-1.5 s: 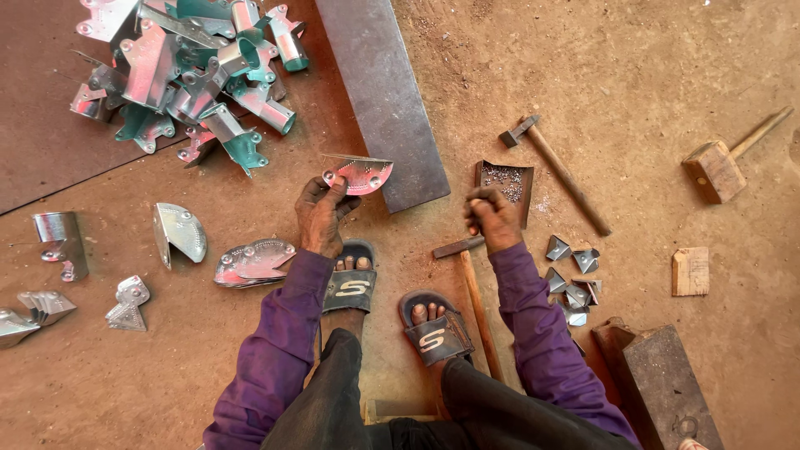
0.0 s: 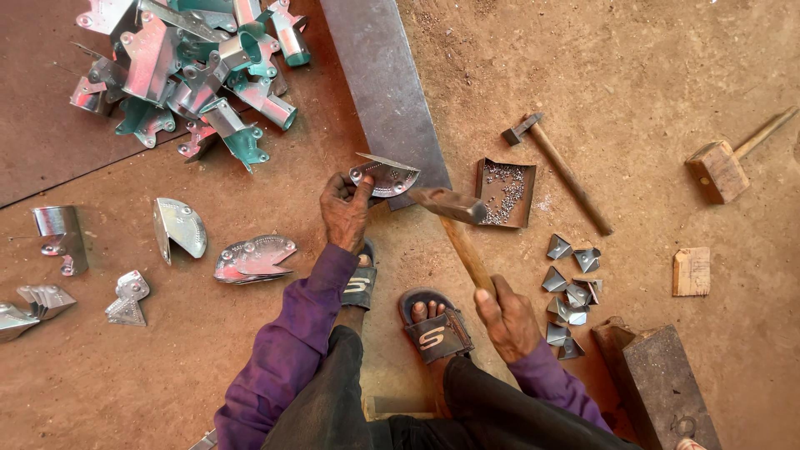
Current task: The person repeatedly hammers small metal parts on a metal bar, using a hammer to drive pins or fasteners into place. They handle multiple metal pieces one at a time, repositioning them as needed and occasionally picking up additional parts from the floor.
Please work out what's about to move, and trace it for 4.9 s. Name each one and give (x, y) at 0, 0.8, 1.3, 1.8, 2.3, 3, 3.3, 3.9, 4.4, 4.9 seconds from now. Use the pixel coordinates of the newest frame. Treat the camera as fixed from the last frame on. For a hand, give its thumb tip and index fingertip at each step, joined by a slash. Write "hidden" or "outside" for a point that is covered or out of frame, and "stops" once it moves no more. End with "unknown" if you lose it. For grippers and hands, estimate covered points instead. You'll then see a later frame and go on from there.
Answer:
cross-peen hammer with light wooden handle: (468, 254) (456, 243) (500, 265) (449, 282) (457, 282) (457, 282) (457, 282) (457, 282) (457, 282) (474, 279)
folded half-round shiny metal plate: (385, 177) (384, 178) (389, 177) (252, 181) (182, 229) stops
folded half-round shiny metal plate: (256, 256) (256, 256) (256, 256) (256, 256) (256, 256) (238, 257) (284, 211) (396, 180) (395, 178) (399, 172)
left hand: (369, 179)/(364, 180) (373, 180)/(365, 183) (372, 180)/(365, 181) (246, 203)/(234, 202) (128, 291)/(108, 261) (236, 276)/(240, 266) (277, 238)/(279, 224) (379, 204)/(389, 195) (380, 198)/(387, 188) (382, 194)/(394, 185)
right hand: (485, 291)/(483, 301) (474, 280)/(479, 271) (460, 262)/(472, 265) (459, 308)/(466, 318) (444, 306)/(434, 308) (442, 296)/(433, 293) (445, 301)/(440, 295) (453, 240)/(453, 236) (458, 228)/(460, 221) (466, 311)/(482, 310)

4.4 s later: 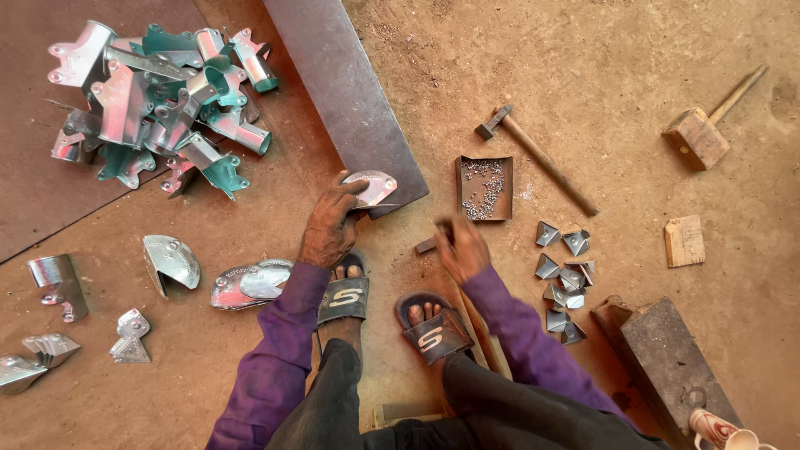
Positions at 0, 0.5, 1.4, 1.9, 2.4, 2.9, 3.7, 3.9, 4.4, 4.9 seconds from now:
cross-peen hammer with light wooden handle: (462, 294) (462, 280) (454, 293) (454, 293) (473, 276) (446, 248) (424, 243) (434, 248) (416, 236) (426, 231)
folded half-round shiny metal plate: (369, 190) (372, 184) (345, 205) (359, 201) (371, 195) stops
left hand: (354, 212)/(359, 202) (357, 208)/(366, 198) (345, 231)/(341, 222) (357, 226)/(355, 217) (366, 220)/(365, 209) (353, 221)/(368, 206) (357, 225)/(369, 205) (361, 225)/(370, 206) (357, 224)/(370, 201) (356, 220)/(367, 203)
right hand: (439, 231)/(441, 224) (461, 313)/(477, 309) (403, 188)/(410, 181) (431, 222)/(434, 214) (485, 313)/(497, 311) (472, 284)/(475, 282) (461, 274)/(469, 275) (463, 277)/(471, 275) (455, 267)/(466, 268) (457, 263)/(467, 266)

